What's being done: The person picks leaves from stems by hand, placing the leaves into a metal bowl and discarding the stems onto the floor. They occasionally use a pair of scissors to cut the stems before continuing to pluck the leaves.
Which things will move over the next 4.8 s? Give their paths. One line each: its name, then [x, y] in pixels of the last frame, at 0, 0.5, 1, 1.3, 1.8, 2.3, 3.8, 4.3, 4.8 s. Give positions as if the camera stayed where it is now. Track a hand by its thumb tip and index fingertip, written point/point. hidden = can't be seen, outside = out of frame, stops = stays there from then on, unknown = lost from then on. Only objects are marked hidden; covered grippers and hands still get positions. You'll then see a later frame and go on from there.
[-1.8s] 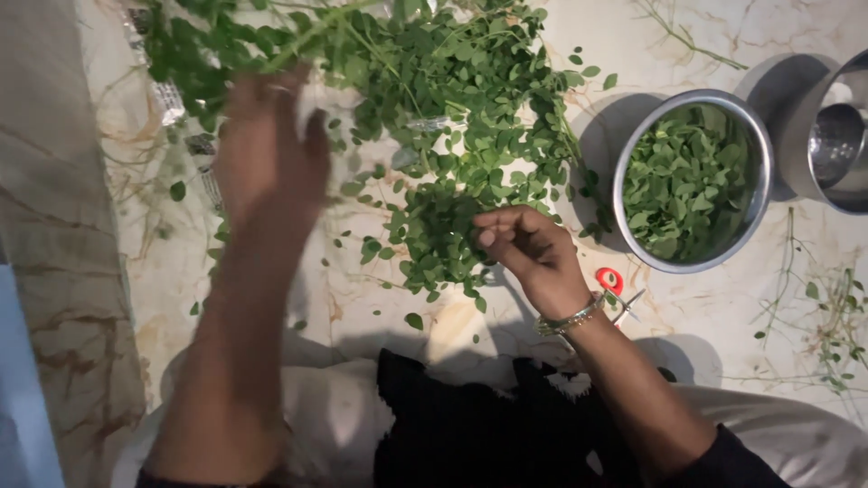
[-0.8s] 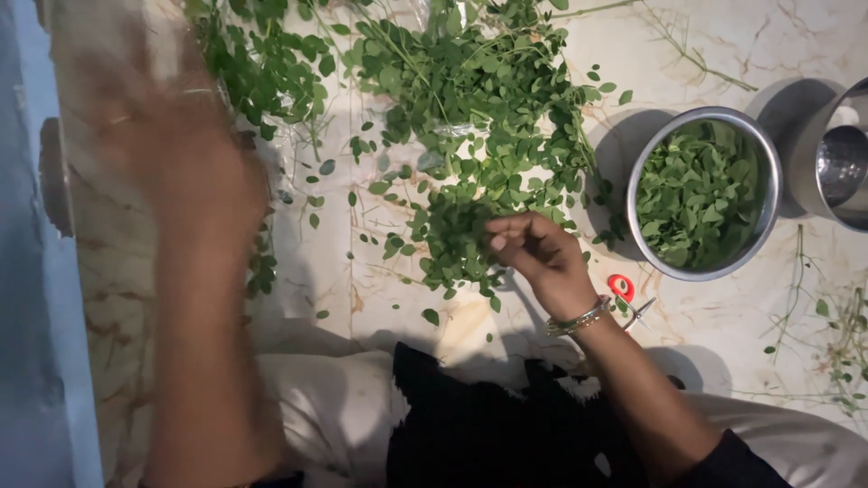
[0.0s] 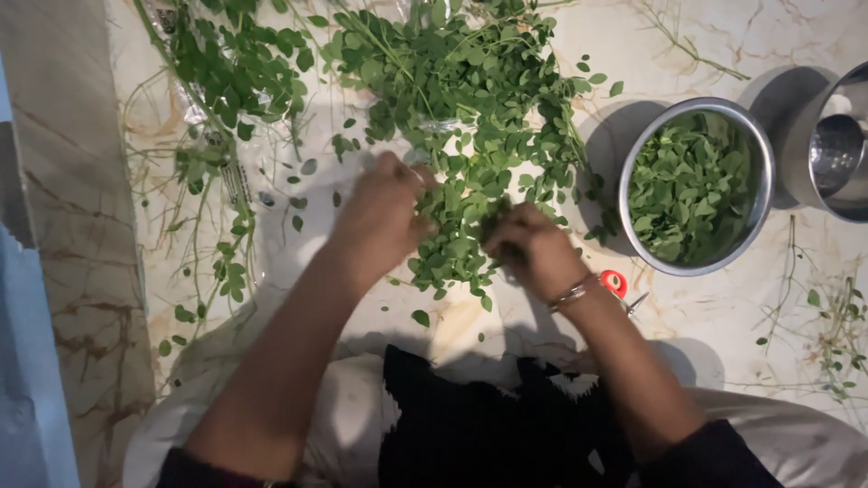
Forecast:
left hand: [429, 232]/[428, 191] [455, 193]/[457, 190] [441, 202]/[416, 204] [461, 209]/[456, 198] [449, 261]/[424, 251] [393, 181]/[370, 190] [485, 164]/[471, 158] [476, 170]/[463, 154] [480, 174]/[461, 160]
right hand: [500, 250]/[487, 238] [618, 176]/[602, 152] [544, 239]/[567, 198] [513, 228]/[520, 205] [464, 317]/[455, 312] [454, 272]/[448, 266] [497, 176]/[500, 154] stops

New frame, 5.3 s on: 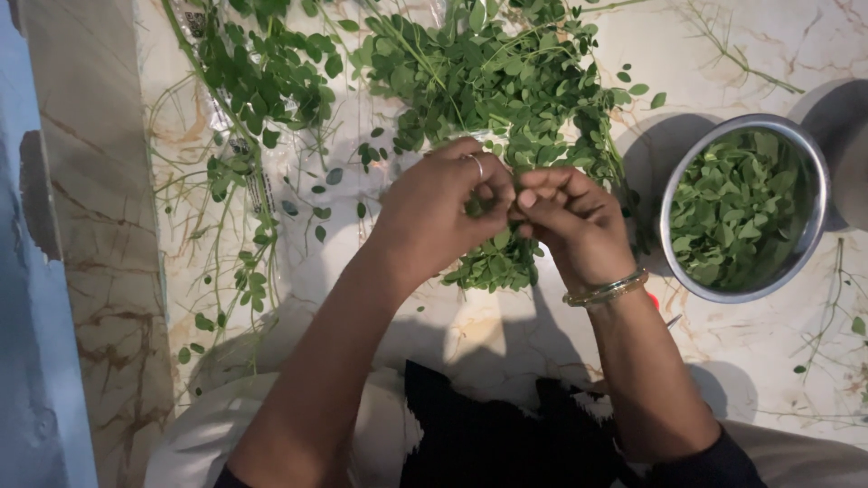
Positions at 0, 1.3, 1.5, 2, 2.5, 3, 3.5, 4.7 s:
small leaf sprig: [513, 197] [516, 161] [526, 161] hidden hidden hidden hidden hidden
left hand: [503, 216]/[497, 201] [390, 150]/[386, 142] [481, 176]/[478, 168] [266, 99]/[256, 67] [310, 80]/[313, 86] [437, 208]/[446, 207] [426, 229]/[432, 224] [432, 221]/[436, 221]
right hand: [533, 195]/[530, 179] [530, 163]/[533, 156] [538, 160]/[538, 155] [493, 162]/[488, 149] [435, 183]/[440, 159] [567, 270]/[566, 226] [465, 301]/[473, 292] [551, 244]/[553, 220]

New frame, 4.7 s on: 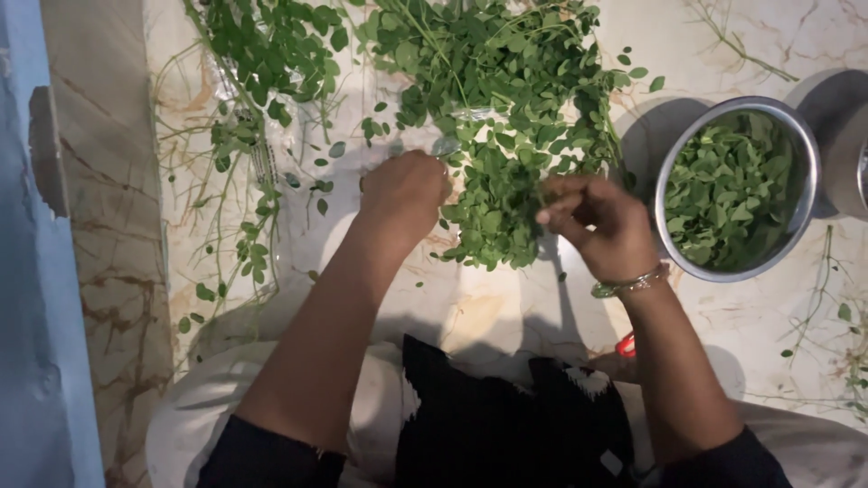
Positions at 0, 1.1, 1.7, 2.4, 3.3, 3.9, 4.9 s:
left hand: [430, 192]/[434, 193] [510, 173]/[510, 156] [257, 115]/[267, 111] [480, 229]/[500, 181] [495, 182]/[501, 173] [554, 198]/[542, 186] [529, 187]/[532, 188]
right hand: [548, 215]/[550, 191] [522, 187]/[529, 178] [590, 159]/[597, 144] [555, 212]/[547, 200] [585, 193]/[579, 175] [573, 192]/[572, 177] [601, 168]/[615, 176]

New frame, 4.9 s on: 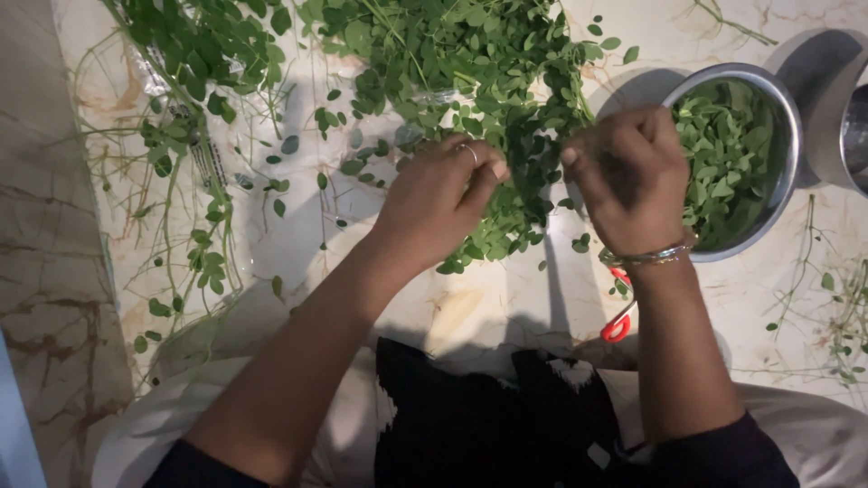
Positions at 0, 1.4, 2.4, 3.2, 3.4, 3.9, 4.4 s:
bunch of leafy branches: [549, 62] [549, 62] [549, 62] [595, 55] [694, 42] [609, 36] [609, 36]
left hand: [493, 173]/[497, 174] [483, 181]/[496, 169] [492, 175]/[503, 162] [477, 168]/[486, 153] [471, 160]/[477, 145] [420, 103]/[425, 89] [431, 173]/[440, 159]
right hand: [568, 148]/[583, 155] [533, 196]/[535, 179] [539, 170]/[527, 161] [638, 120]/[655, 121] [715, 80]/[732, 87] [738, 67]/[739, 66] [624, 185]/[615, 176]

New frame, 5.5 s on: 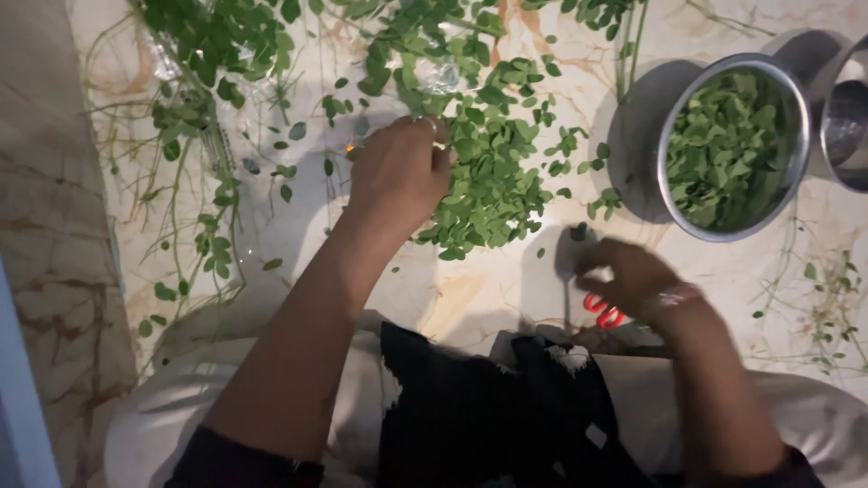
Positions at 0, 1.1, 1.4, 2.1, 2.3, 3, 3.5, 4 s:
red-handled scissors: [604, 309] [657, 315] stops
left hand: [441, 158]/[438, 149] [441, 164]/[442, 166] [444, 164]/[443, 166] [443, 166]/[444, 166] [444, 167]/[445, 167] [446, 166]/[447, 166] [443, 163]/[445, 166] [463, 189]/[472, 146]
right hand: [585, 288]/[587, 279] [491, 218]/[499, 207] [488, 219]/[493, 206] [498, 223]/[498, 211] [495, 221]/[500, 209] [528, 243]/[520, 230] [469, 197]/[465, 188] [501, 196]/[506, 143]

